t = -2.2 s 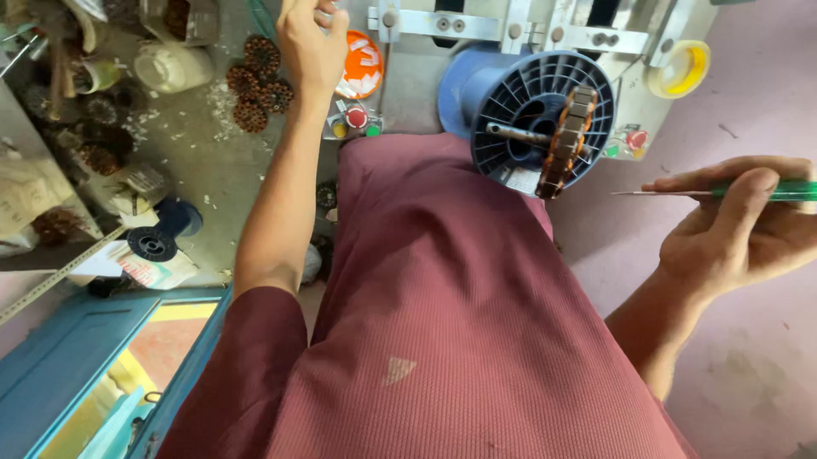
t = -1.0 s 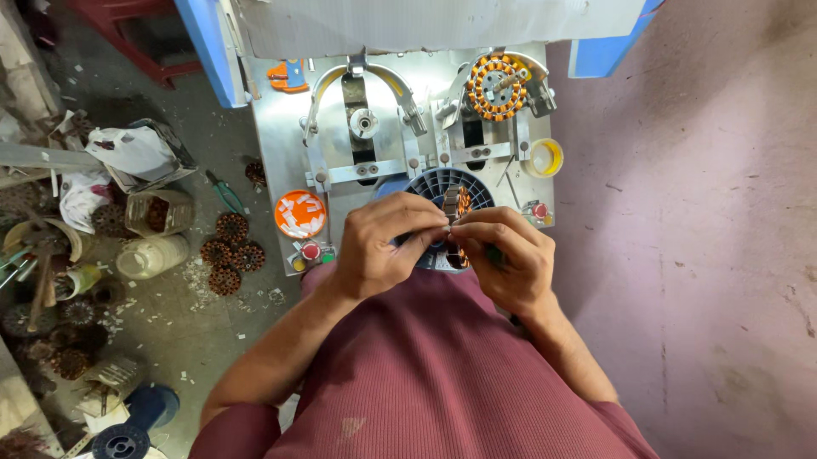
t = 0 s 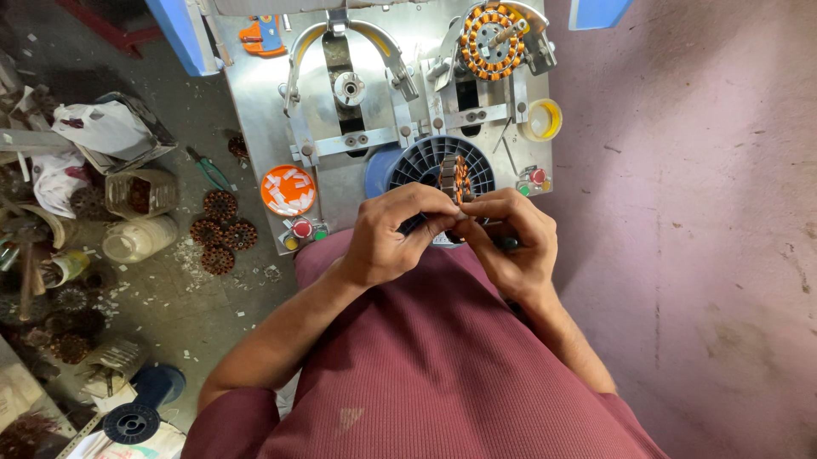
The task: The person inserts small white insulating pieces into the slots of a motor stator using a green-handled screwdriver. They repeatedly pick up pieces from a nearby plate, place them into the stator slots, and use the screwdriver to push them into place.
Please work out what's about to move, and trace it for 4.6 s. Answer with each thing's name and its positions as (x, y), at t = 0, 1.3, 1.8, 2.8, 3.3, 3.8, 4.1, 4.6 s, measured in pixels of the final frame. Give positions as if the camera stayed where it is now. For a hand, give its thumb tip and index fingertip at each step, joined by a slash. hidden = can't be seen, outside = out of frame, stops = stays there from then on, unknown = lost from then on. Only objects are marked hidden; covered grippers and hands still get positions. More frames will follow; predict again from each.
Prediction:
green-handled screwdriver: (507, 244) (506, 240) (504, 234) (504, 196) (504, 195) (504, 198) (529, 196) (535, 203)
copper-wound motor stator with shaft: (453, 182) (457, 199) stops
left hand: (453, 218)/(451, 207) (456, 219)/(466, 191) (456, 209)/(466, 191) (448, 228)/(465, 182) (446, 227)/(463, 176) (447, 221)/(461, 177) stops
right hand: (460, 222)/(470, 207) (472, 209)/(483, 209) (471, 205)/(471, 201) (471, 210)/(476, 202) (462, 205)/(470, 197) (467, 207)/(478, 197) (527, 190)/(557, 162) (499, 207)/(592, 184)

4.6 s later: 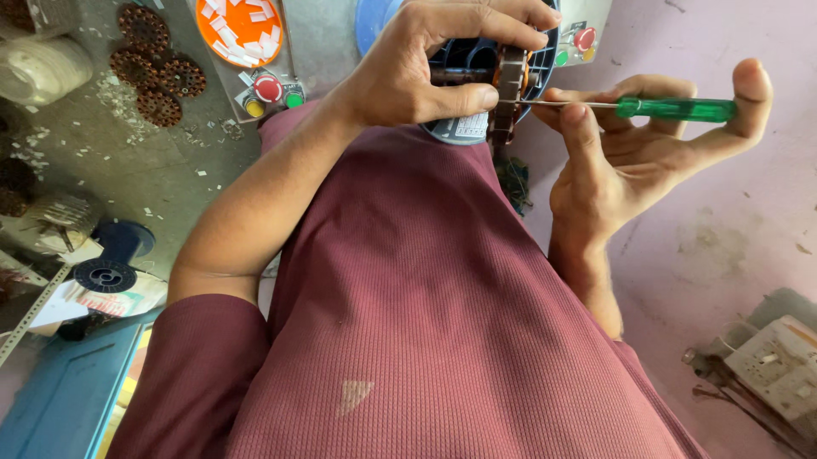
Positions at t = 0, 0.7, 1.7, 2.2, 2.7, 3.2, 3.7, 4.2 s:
green-handled screwdriver: (632, 107) (617, 105) (660, 150) (653, 106) (697, 147) (724, 142) (623, 55) (604, 60)
copper-wound motor stator with shaft: (509, 87) (508, 90) (548, 76) (552, 79) (560, 90) (587, 90) (532, 96) (520, 80)
left hand: (485, 94)/(523, 46) (487, 106)/(530, 49) (550, 155)/(605, 3) (547, 142)/(601, 9) (549, 154)/(620, 2) (586, 143)/outside (553, 124)/(554, 18) (530, 107)/(508, 29)
right hand: (573, 105)/(741, 87) (561, 98)/(709, 81) (618, 114)/(789, 181) (637, 102)/outside (673, 127)/outside (744, 119)/(809, 102) (596, 57)/(591, 42) (575, 80)/(571, 53)

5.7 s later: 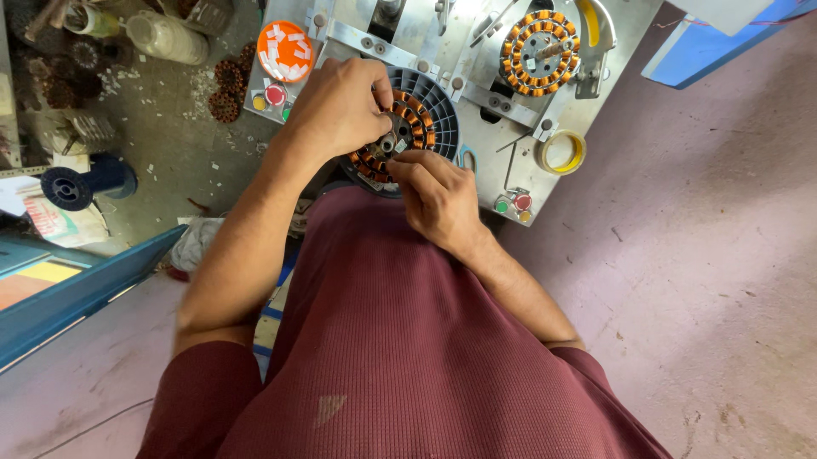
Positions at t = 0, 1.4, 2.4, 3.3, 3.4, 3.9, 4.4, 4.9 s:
green-handled screwdriver: hidden (453, 167) hidden (436, 205) (410, 202) (274, 188) (125, 173) hidden
copper-wound motor stator with shaft: (393, 135) (317, 133) (374, 141) (420, 141) (418, 147) (351, 184) outside outside
left hand: (386, 115)/(381, 102) (339, 144)/(326, 133) (273, 54)/(292, 27) (392, 153)/(374, 145) (394, 151)/(376, 144) (341, 176)/(330, 161) (52, 190)/(44, 182) outside
right hand: (402, 173)/(393, 166) (431, 195)/(455, 104) (356, 214)/(471, 104) (453, 212)/(473, 127) (455, 212)/(467, 126) (418, 210)/(400, 125) (109, 217)/(77, 115) (11, 139)/outside

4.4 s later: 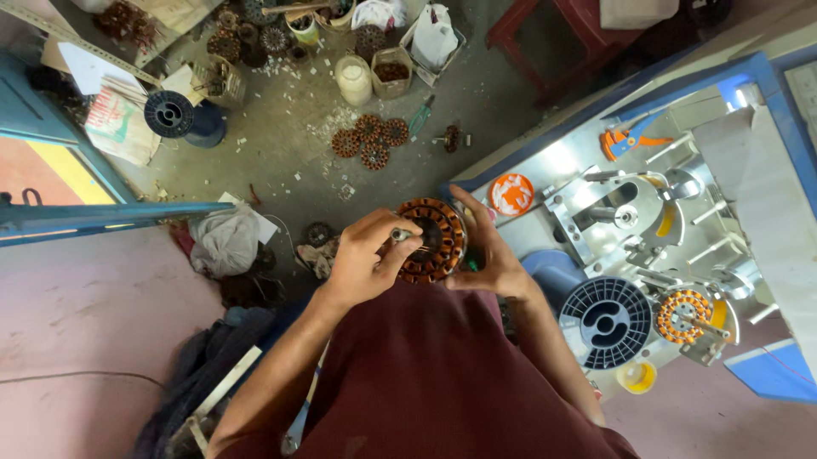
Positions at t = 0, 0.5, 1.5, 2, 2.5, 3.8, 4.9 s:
green-handled screwdriver: (472, 264) hidden hidden (391, 110) (412, 96) (622, 326) (680, 345)
copper-wound motor stator with shaft: (426, 241) (304, 88) outside outside outside hidden hidden
left hand: (418, 241)/(414, 231) (351, 139)/(336, 123) (340, 232)/(338, 240) (343, 209)/(342, 214) (354, 128)/(355, 129) (723, 234)/(711, 222) (689, 282)/(704, 275)
right hand: (445, 288)/(452, 194) (349, 146)/(340, 130) unknown

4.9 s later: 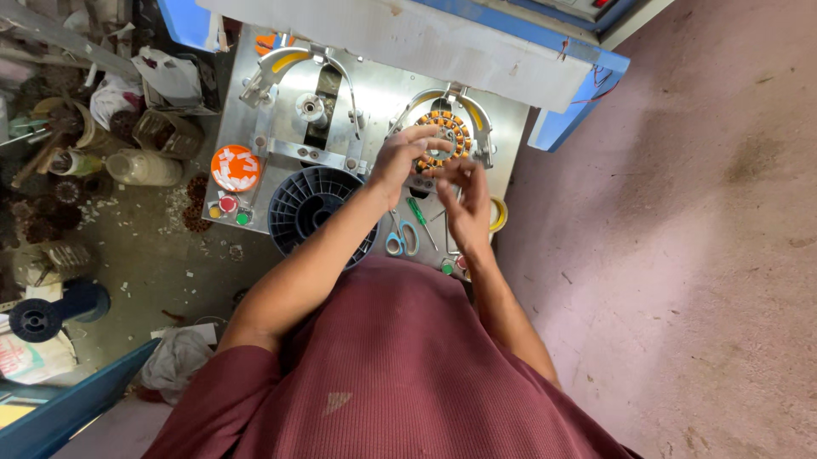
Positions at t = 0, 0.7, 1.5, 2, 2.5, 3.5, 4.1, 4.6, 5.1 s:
metal hex key: hidden (445, 218) (445, 218) (445, 218) (452, 210) (446, 182) (457, 175) (463, 169) (445, 214)
left hand: (426, 146)/(437, 127) (430, 249)/(439, 245) (434, 246)/(441, 234) (432, 242)/(431, 229) (452, 188)/(450, 182) (440, 163)/(437, 152) (442, 167)/(438, 153) (447, 172)/(442, 156) (443, 209)/(441, 195)
right hand: (441, 183)/(450, 169) (456, 261)/(451, 256) (460, 135)/(466, 116) (447, 237)/(456, 236) (457, 217)/(460, 209) (450, 187)/(442, 195) (466, 177)/(460, 184) (469, 172)/(467, 176) (455, 228)/(459, 228)

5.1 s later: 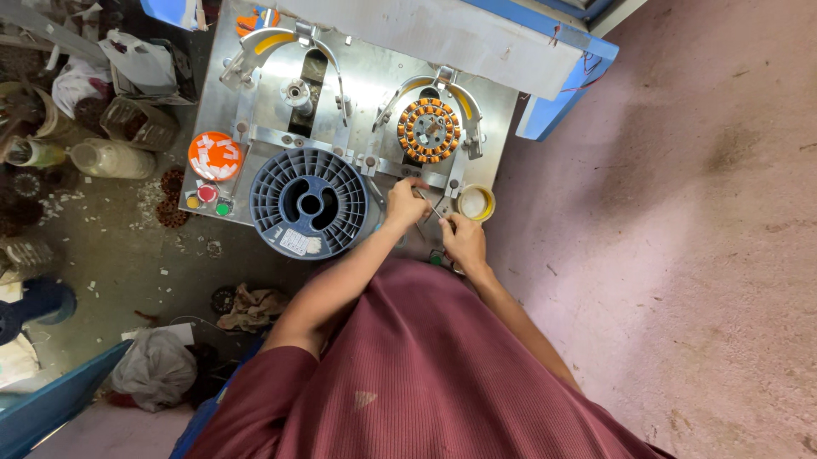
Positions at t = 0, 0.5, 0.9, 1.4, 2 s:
copper-wound motor stator with shaft: (428, 130) (428, 130) (439, 136) (433, 165) (331, 206)
metal hex key: (431, 205) (432, 212) (438, 226) stops
left hand: (429, 200)/(427, 187) (423, 215)/(419, 202) (407, 291)/(408, 264) (353, 315)/(355, 294) (318, 280)/(321, 270)
right hand: (441, 219)/(445, 219) (449, 156)/(463, 141) (440, 131)/(451, 135) (462, 150)/(465, 158) (317, 219)/(335, 223)

